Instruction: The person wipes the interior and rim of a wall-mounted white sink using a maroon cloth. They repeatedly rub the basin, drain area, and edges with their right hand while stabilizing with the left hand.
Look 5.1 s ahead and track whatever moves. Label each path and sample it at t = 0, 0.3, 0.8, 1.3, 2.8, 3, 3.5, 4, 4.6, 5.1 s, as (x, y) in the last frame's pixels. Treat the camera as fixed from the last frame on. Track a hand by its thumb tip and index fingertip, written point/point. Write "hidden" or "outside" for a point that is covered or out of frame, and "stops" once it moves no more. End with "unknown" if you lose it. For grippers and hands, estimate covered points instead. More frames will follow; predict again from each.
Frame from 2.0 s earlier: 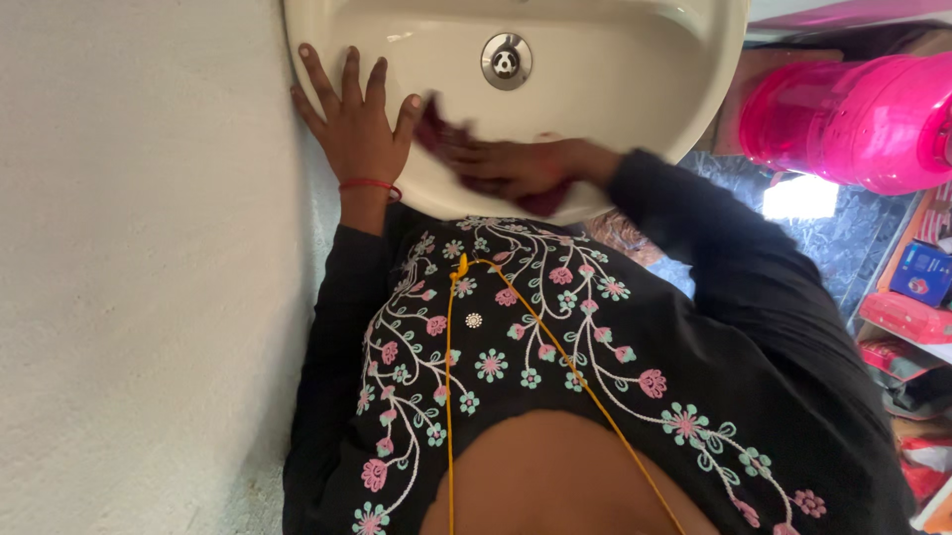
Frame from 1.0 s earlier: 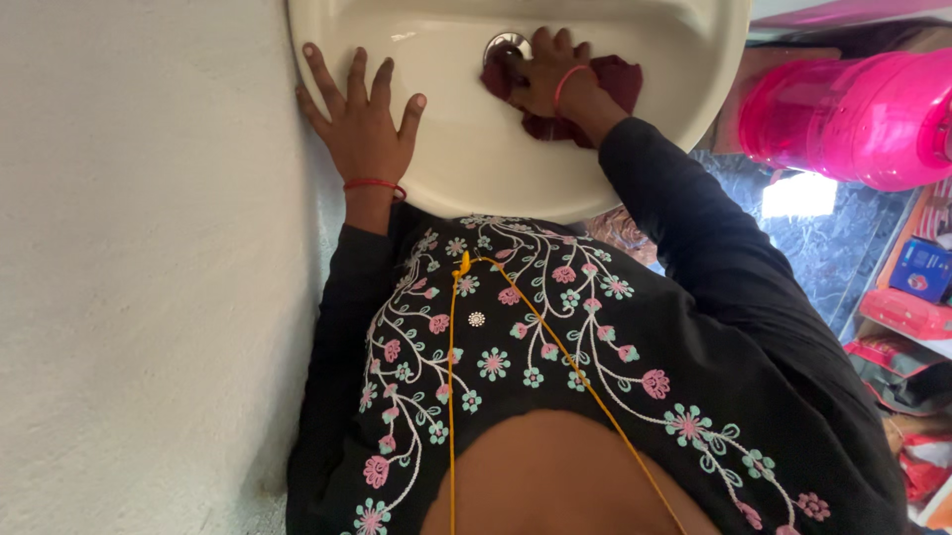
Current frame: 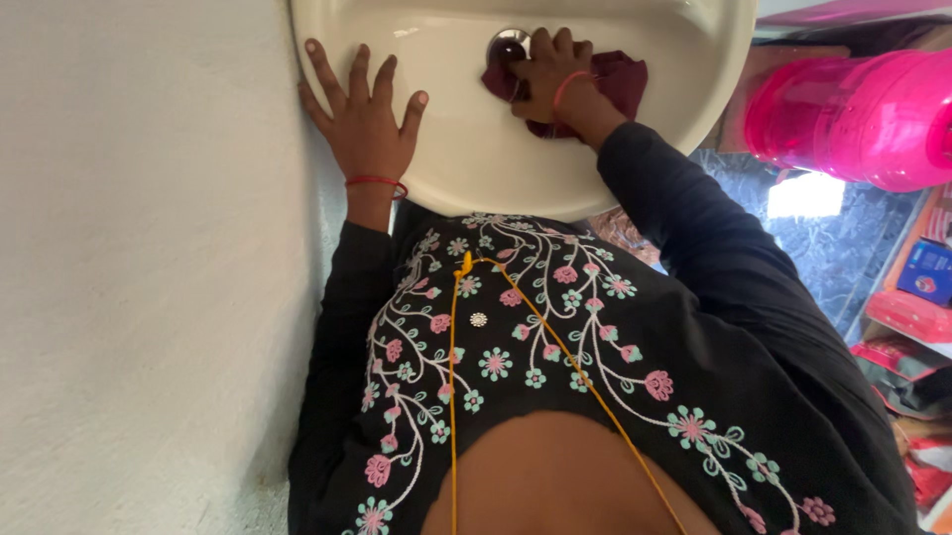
maroon cloth: (577, 89) (576, 88) (492, 126) (544, 132) (577, 102) (488, 91) (636, 90) (464, 176) (594, 84) (402, 34)
left hand: (422, 93)/(388, 62) (420, 95)/(387, 63) (417, 87)/(381, 54) (419, 87)/(384, 54) (419, 83)/(384, 50) (418, 82)/(383, 48) (405, 90)/(371, 66) (396, 94)/(361, 64) (401, 98)/(369, 74) (386, 95)/(349, 63)
right hand: (522, 113)/(515, 71) (519, 110)/(523, 61) (428, 151)/(410, 123) (490, 160)/(474, 142) (557, 73)/(582, 30) (455, 104)/(433, 34) (593, 155)/(547, 127) (440, 195)/(418, 178) (547, 134)/(538, 125) (418, 85)/(405, 79)

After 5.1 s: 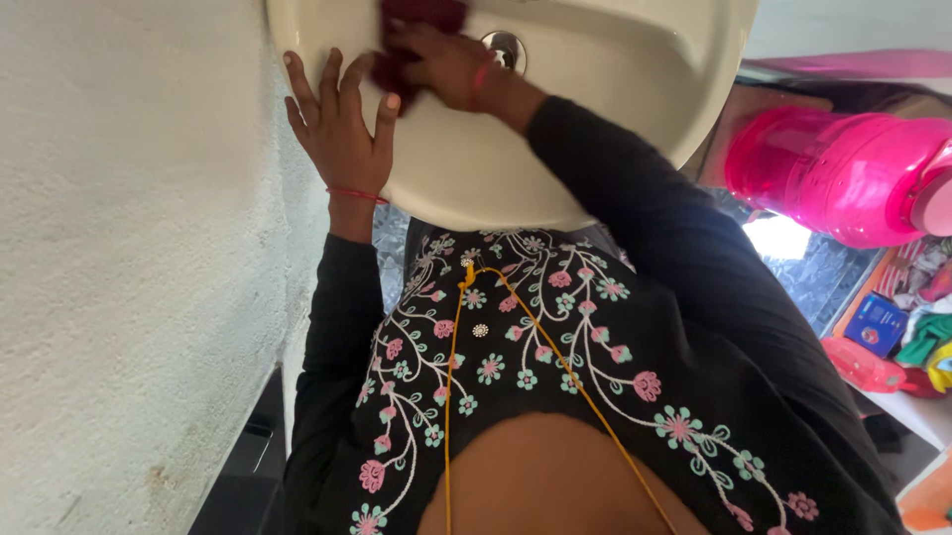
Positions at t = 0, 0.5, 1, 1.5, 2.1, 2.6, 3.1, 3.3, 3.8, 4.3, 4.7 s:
maroon cloth: (414, 37) (477, 184) (293, 37) (458, 32) (649, 27) outside outside outside outside outside outside
left hand: (394, 92)/(360, 58) (324, 138)/(290, 81) (366, 106)/(302, 65) (401, 86)/(314, 31) (397, 38)/outside (364, 53)/outside (403, 29)/outside (413, 26)/outside (409, 25)/outside (386, 36)/outside (413, 31)/outside
right hand: (425, 88)/(412, 81) (488, 208)/(464, 191) (320, 48)/(307, 41) unknown

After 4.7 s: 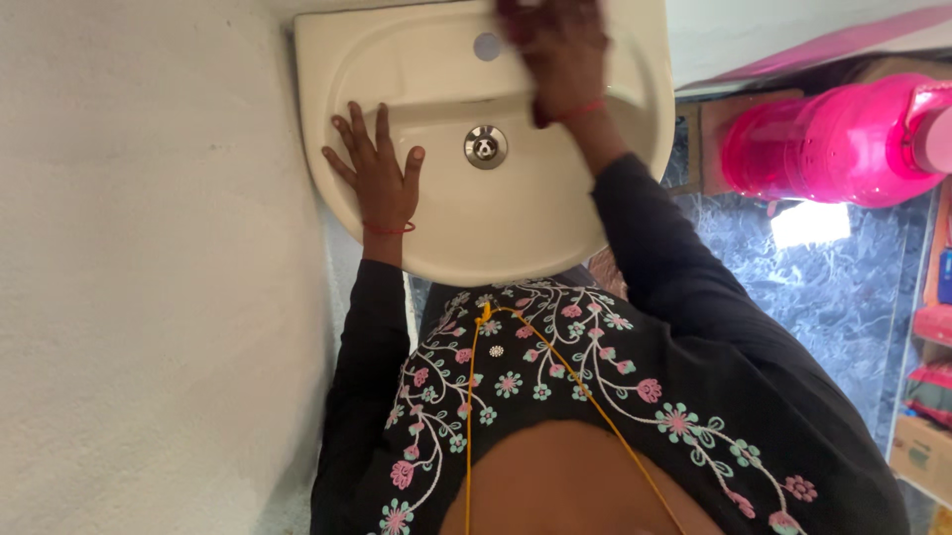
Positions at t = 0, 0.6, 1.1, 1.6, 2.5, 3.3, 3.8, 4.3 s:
maroon cloth: (535, 30) (381, 54) (431, 23) (638, 38) (640, 146) (613, 171) (597, 185) (521, 260)
left hand: (420, 147)/(380, 108) (410, 151)/(356, 111) (408, 147)/(355, 110) (416, 146)/(365, 109) (425, 222)/(378, 188) (487, 242)/(475, 230) (514, 274)/(510, 269) (499, 286)/(500, 273)
right hand: (529, 62)/(514, 27) (369, 98)/(339, 74) (403, 45)/(395, 36) (617, 37)/(628, 8) (637, 162)/(632, 140) unknown

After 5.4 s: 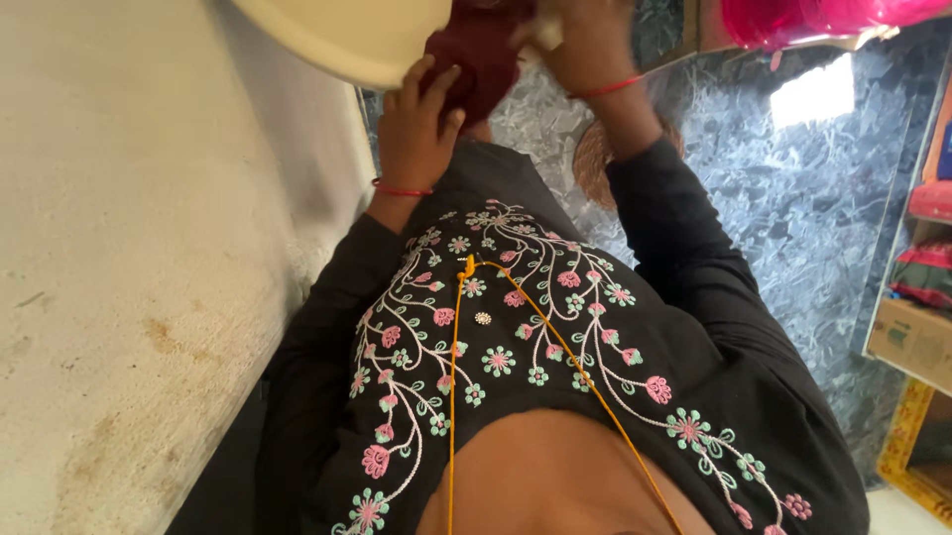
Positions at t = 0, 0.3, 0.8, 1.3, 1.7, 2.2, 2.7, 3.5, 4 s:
maroon cloth: (476, 62) (439, 42) (522, 28) (571, 25) (406, 44) (347, 49) (280, 54) (334, 68) outside
left hand: (455, 109)/(450, 68) (432, 110)/(425, 72) (420, 127)/(410, 92) (436, 141)/(410, 79) (395, 135)/(404, 142) (240, 47)/(236, 15) (259, 51)/(245, 43) (241, 73)/(186, 50) (237, 69)/(177, 51)
right hand: (496, 61)/(510, 10) (435, 111)/(438, 47) (531, 63)/(509, 48) (585, 34)/(570, 12) (384, 92)/(378, 59) unknown

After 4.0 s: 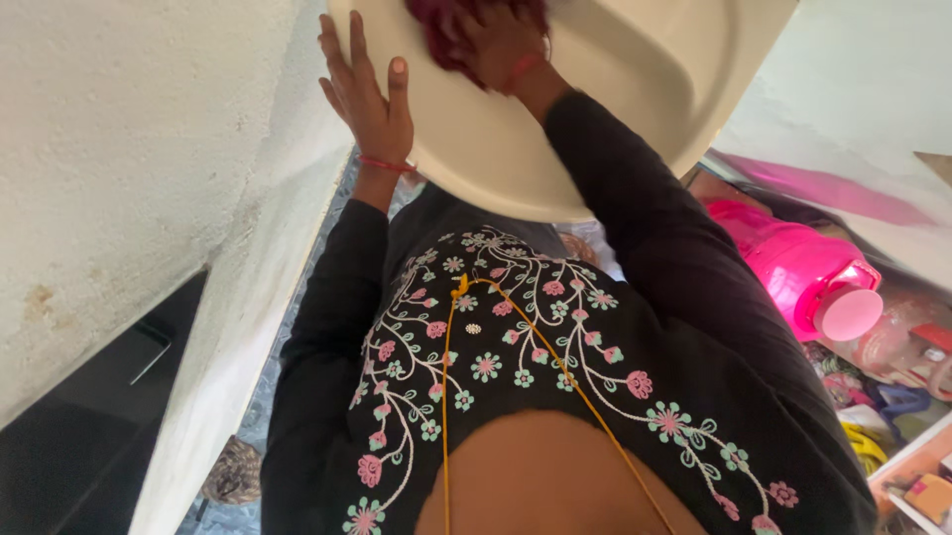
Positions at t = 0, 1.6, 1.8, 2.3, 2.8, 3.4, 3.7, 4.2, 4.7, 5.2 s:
maroon cloth: (464, 33) outside outside (674, 7) outside (686, 9) (681, 20) outside (696, 31) outside
left hand: (399, 63)/(353, 19) outside outside outside outside outside outside outside outside outside
right hand: (452, 52)/(454, 10) outside outside outside outside outside (632, 4)/outside outside (636, 16)/outside outside

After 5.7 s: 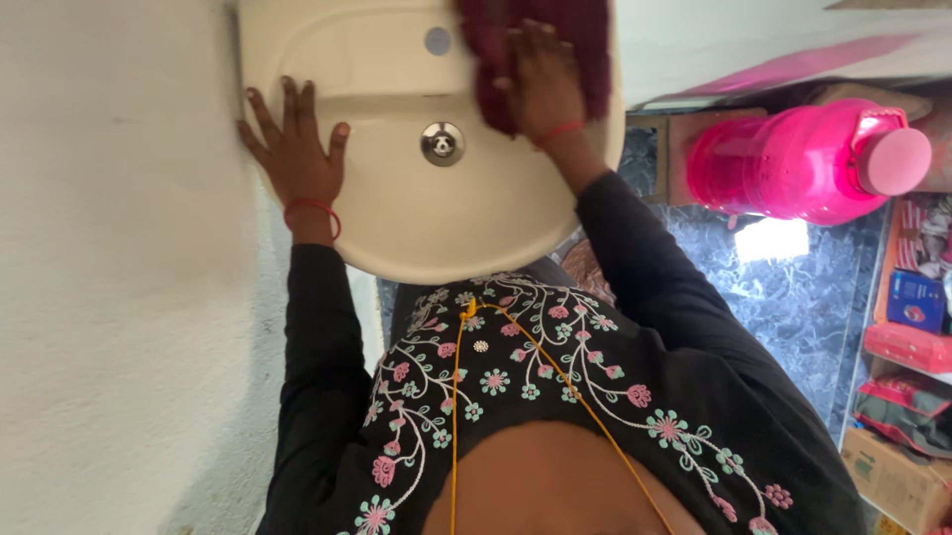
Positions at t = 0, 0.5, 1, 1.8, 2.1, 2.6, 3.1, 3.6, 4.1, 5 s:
maroon cloth: (535, 59) (592, 86) (570, 103) (521, 197) (505, 208) (477, 226) (465, 229) (361, 181) (367, 191) (376, 208)
left hand: (345, 120)/(304, 84) (356, 117)/(319, 84) (356, 124)/(315, 91) (345, 155)/(324, 131) (335, 156)/(321, 136) (339, 162)/(326, 145) (318, 155)/(275, 131) (284, 171)/(267, 144) (288, 179)/(255, 146) (321, 174)/(281, 145)
right hand: (498, 80)/(516, 30) (581, 110)/(594, 73) (585, 98)/(585, 71) (502, 209)/(544, 183) unknown

